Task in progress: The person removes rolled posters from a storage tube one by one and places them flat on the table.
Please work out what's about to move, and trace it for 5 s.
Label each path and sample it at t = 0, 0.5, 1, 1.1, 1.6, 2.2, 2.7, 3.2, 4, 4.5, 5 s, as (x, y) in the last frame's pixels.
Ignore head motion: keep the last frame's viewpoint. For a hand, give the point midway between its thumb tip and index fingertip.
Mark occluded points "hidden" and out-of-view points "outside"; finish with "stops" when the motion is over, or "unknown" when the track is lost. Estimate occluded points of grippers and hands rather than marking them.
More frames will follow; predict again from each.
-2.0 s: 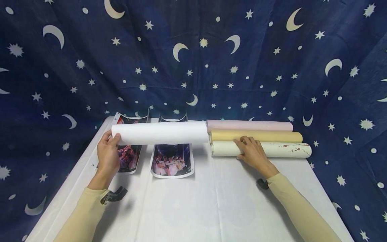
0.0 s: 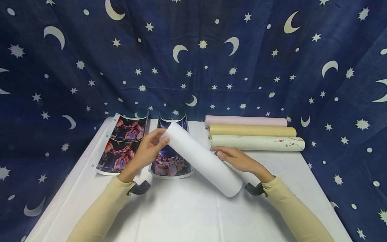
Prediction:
World Champions poster with white back: (203, 159) (205, 147) (199, 132) (199, 132) (198, 137) (199, 138) (200, 142) (198, 142) (198, 142) (174, 115) (180, 114)
left hand: (170, 136) (168, 125) (187, 137) (190, 138) (187, 136) (182, 137) (173, 132) (176, 138) (174, 137) (152, 123) (160, 124)
right hand: (215, 153) (222, 151) (210, 143) (206, 144) (195, 156) (216, 142) (221, 140) (221, 144) (224, 141) (229, 136) (214, 136)

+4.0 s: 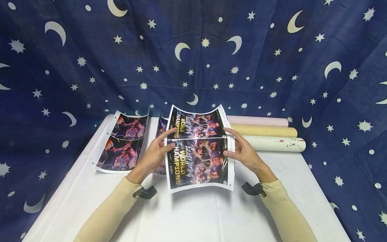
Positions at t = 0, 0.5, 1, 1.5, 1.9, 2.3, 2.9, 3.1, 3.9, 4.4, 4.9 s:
World Champions poster with white back: (199, 141) (175, 114) (182, 113) (188, 121) (193, 138) (204, 149) (225, 152) (231, 155) (248, 165) (253, 171) (252, 171)
left hand: (175, 136) (154, 122) (161, 123) (147, 120) (148, 122) (166, 139) (187, 147) (193, 150) (215, 163) (222, 171) (223, 174)
right hand: (225, 141) (231, 136) (215, 136) (230, 138) (238, 148) (250, 151) (268, 156) (270, 158) (282, 167) (286, 170) (286, 171)

